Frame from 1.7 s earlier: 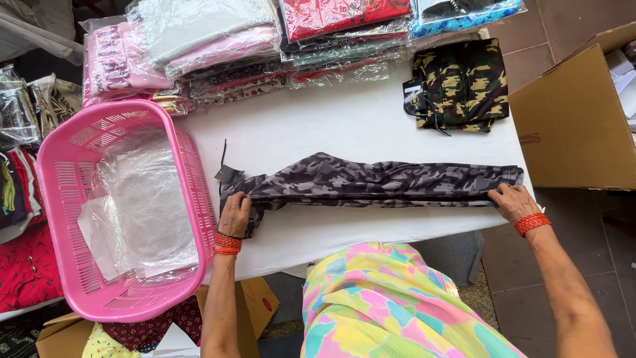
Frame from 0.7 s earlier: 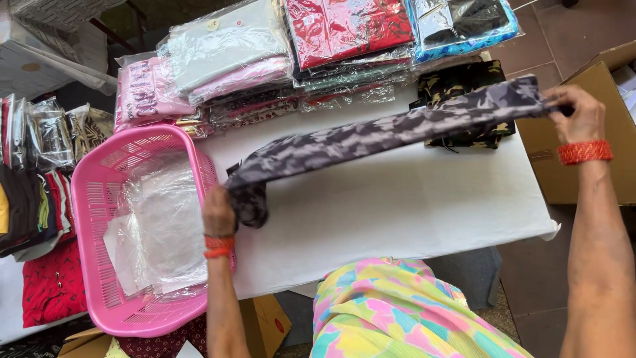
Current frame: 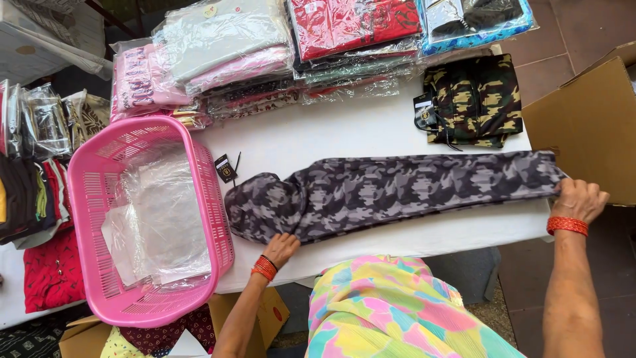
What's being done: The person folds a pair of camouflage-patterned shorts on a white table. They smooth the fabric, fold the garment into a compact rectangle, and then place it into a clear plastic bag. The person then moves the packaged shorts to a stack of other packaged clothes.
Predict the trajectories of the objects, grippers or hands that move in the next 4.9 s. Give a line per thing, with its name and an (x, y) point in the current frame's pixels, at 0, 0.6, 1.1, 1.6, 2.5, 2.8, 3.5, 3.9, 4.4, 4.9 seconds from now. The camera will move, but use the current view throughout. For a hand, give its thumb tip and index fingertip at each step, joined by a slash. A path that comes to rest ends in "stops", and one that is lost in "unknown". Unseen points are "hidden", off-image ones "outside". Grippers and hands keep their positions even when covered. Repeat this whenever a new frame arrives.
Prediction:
grey camouflage pants: (388, 193) (392, 201) (389, 194) (374, 195) (380, 200) (349, 197) (373, 204) (374, 196) (369, 201) (360, 197)
pink plastic basket: (149, 221) (149, 221) (149, 221) (149, 221) (149, 221) (149, 221) (122, 221) (121, 229) (130, 219) (130, 219)
left hand: (288, 246)/(294, 244) (249, 197)/(254, 175) (249, 207)/(260, 199) (222, 199)/(213, 183) (193, 224)/(186, 214) (17, 253)/(17, 243) (189, 256)/(173, 226) (188, 255)/(172, 235) outside outside
right hand: (564, 193)/(558, 195) (444, 189)/(441, 179) (400, 201)/(395, 188) (390, 196)/(382, 182) (408, 222)/(416, 198) (406, 216)/(417, 194) (274, 214)/(260, 203) (255, 191)/(245, 178) (257, 198)/(255, 176) (253, 198)/(242, 198)

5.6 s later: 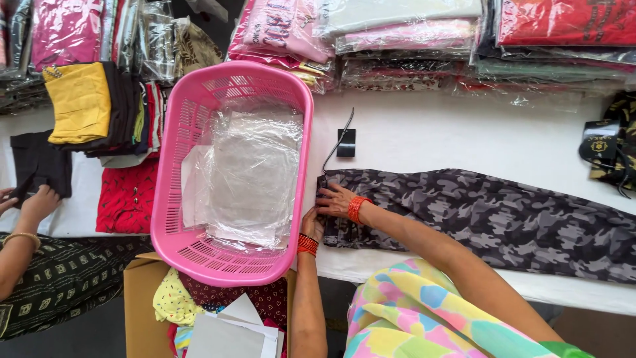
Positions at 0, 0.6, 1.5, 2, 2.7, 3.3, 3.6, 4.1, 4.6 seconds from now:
grey camouflage pants: (487, 219) (478, 224) (496, 217) (496, 217) (496, 217) (496, 217) (494, 215) (499, 216) (501, 217)
left hand: (59, 197)/(59, 194) (59, 201)/(58, 198) (349, 206)/(342, 192) (362, 189)/(346, 168) (376, 210)/(366, 186) (462, 162)/(458, 138) (498, 212)/(498, 188) (505, 221)/(507, 202) (496, 228)/(500, 215)
right hand: (329, 212)/(319, 209) (325, 189)/(324, 181) (421, 170)/(427, 153) (418, 162)/(423, 152) outside outside outside outside outside

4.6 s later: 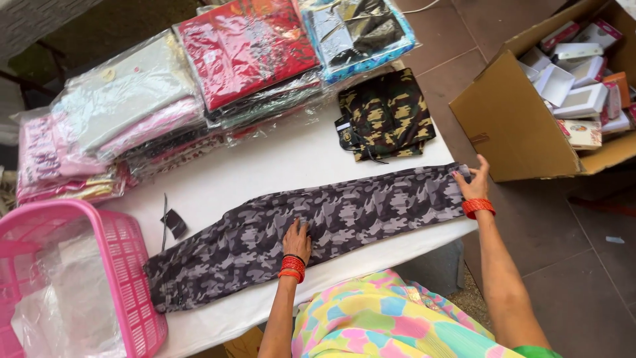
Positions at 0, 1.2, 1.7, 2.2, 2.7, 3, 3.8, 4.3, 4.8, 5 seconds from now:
grey camouflage pants: (313, 224) (268, 242) (271, 239) (320, 222) (305, 234) (305, 234) (293, 234) stops
left hand: (307, 236)/(306, 224) (280, 227)/(279, 227) (287, 206)/(288, 209) (306, 210)/(303, 218) (240, 241)/(239, 244) (242, 248)/(238, 250) (291, 243)/(279, 221) (278, 240)/(262, 223) (291, 261)/(269, 233) (294, 249)/(274, 226)
right hand: (451, 175)/(477, 153) (288, 294)/(279, 278) (317, 249)/(316, 235) (342, 242)/(341, 224) (351, 243)/(350, 225) (358, 242)/(358, 226) (331, 220)/(329, 197) (354, 208)/(369, 192) (364, 220)/(379, 210) (368, 205)/(384, 194)

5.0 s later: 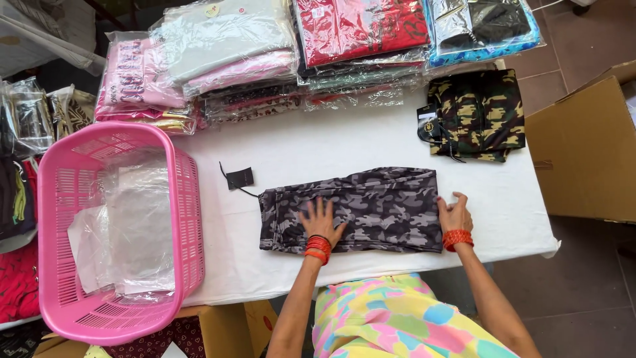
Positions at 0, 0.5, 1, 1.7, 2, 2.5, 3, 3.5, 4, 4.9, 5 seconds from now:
grey camouflage pants: (352, 212) (352, 212) (352, 212) (347, 214) (322, 208) (314, 211) (310, 210) (310, 210) (315, 207) (316, 193) (304, 171)
left hand: (347, 226)/(332, 199) (318, 208)/(305, 190) (295, 212)/(284, 193) (353, 198)/(353, 180) (331, 215)/(345, 201) (307, 260)/(316, 271) (347, 194)/(355, 174) (297, 179)/(279, 161) (284, 202)/(265, 199) (284, 195)/(285, 186) (280, 183)/(276, 166)
right hand: (433, 201)/(452, 194) (422, 176)/(433, 180) (424, 213)/(436, 211) (412, 213)/(414, 197) (334, 213)/(346, 185) (292, 239)/(290, 216) (330, 264)/(327, 240) (347, 227)/(348, 212) (331, 175)/(354, 167) (345, 171)/(351, 151) (348, 152)/(348, 137)

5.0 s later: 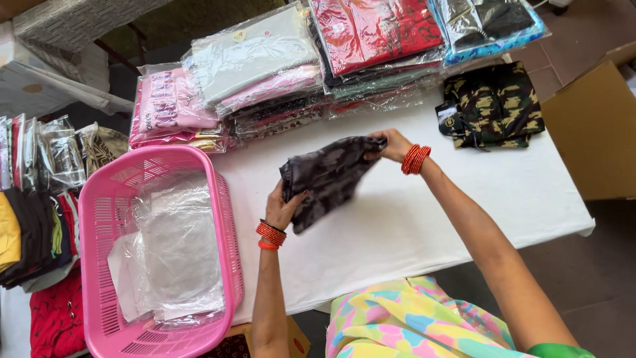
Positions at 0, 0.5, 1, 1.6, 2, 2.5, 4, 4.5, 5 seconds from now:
grey camouflage pants: (328, 181) (390, 204) stops
left hand: (307, 194)/(301, 179) (393, 238)/(420, 229) (385, 259)/(392, 237) (382, 240)/(381, 237) (360, 225)/(368, 215) (401, 210)/(409, 197) (394, 236)/(393, 211) (414, 239)/(406, 210) (413, 226)/(405, 203)
right hand: (367, 159)/(365, 146) (431, 179)/(418, 179) (389, 207)/(388, 183) (390, 208)/(387, 194) (390, 221)/(400, 198) (375, 244)/(381, 217) unknown

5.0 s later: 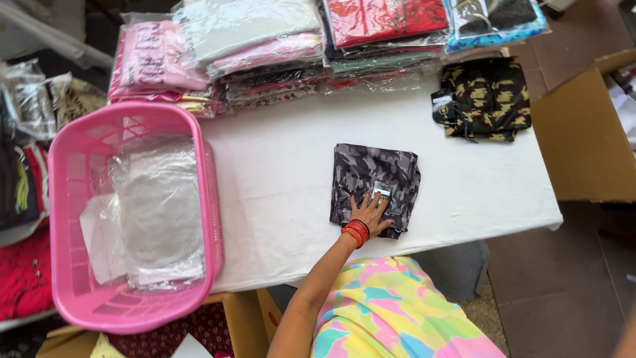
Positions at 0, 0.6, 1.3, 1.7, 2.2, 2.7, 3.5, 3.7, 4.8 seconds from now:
clear plastic bag: hidden hidden (157, 208) (155, 205) (337, 185) (349, 181) (330, 179) (333, 182) (331, 158)
left hand: (392, 220)/(386, 197) (203, 199)/(182, 191) (190, 217)/(168, 213) (145, 208)/(152, 211) (350, 220)/(346, 216) (331, 205)/(335, 204) (360, 187)/(340, 166) (352, 180)/(343, 171) (309, 149)/(305, 147)
right hand: (562, 36)/(576, 15) (355, 212)/(356, 186) (402, 191)/(416, 175) (403, 186)/(415, 174) (409, 155)/(379, 154) (390, 173)/(382, 167) (354, 169)/(352, 170) (356, 166)/(352, 166) (369, 153)/(375, 140)

